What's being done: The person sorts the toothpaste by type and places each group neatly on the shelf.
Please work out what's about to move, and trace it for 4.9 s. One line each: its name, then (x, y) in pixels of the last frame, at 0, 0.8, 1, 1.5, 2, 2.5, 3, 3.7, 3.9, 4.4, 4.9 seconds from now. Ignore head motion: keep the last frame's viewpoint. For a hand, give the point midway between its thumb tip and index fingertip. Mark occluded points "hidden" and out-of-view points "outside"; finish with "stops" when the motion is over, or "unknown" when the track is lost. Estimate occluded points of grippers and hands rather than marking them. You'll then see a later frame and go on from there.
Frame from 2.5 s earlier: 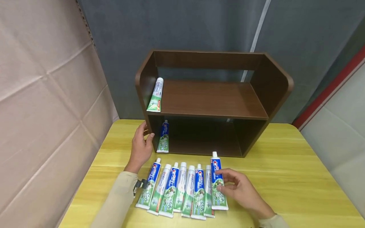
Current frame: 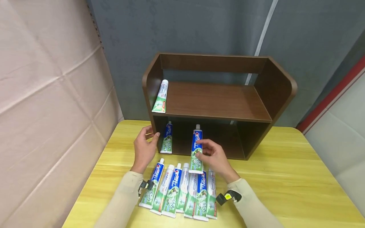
blue and green Crest toothpaste tube: (197, 150) (189, 142) (187, 140) (185, 137) stops
right hand: (196, 149) (188, 141) (186, 139) (184, 135) (183, 135) (182, 136) (183, 137) (190, 138) (191, 139) (198, 148) (205, 155)

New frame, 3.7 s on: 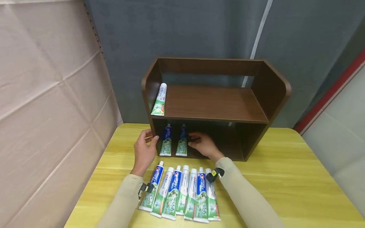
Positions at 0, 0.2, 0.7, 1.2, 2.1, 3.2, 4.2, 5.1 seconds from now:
right hand: (189, 140) (190, 141) (197, 150) (204, 157) (213, 174) (209, 185) (211, 184) (210, 192)

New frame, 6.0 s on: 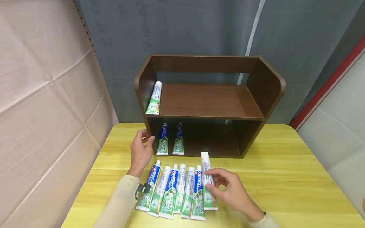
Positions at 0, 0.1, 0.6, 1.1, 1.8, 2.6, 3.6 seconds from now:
white and green toothpaste tube: (208, 182) (208, 181) (206, 175) (201, 167) (194, 150) (185, 123) (180, 96)
right hand: (205, 182) (205, 181) (204, 174) (200, 166) (192, 151) (185, 122) (179, 93)

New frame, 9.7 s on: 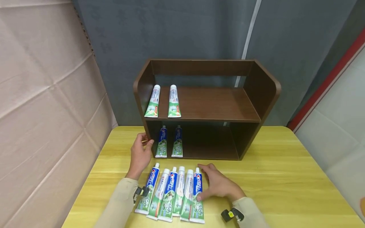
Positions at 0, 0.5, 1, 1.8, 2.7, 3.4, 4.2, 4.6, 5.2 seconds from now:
blue and green Crest toothpaste tube: (197, 196) (198, 196) (198, 195) (197, 191) (199, 183) (201, 175) (199, 166) (198, 161) (198, 151)
right hand: (197, 182) (196, 183) (197, 183) (194, 188) (197, 182) (199, 172) (198, 162) (197, 158) (197, 148)

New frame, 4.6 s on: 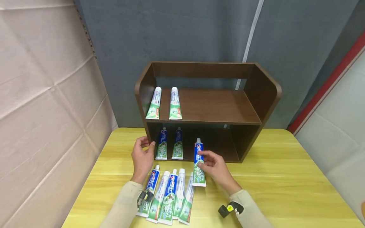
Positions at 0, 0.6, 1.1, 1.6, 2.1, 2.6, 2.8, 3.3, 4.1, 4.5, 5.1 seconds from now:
blue and green Crest toothpaste tube: (199, 163) (199, 153) (196, 148) (193, 145) stops
right hand: (198, 160) (198, 150) (196, 145) (193, 141) (192, 141) (192, 141) (193, 142) (195, 142) (196, 152) (196, 157) (196, 167)

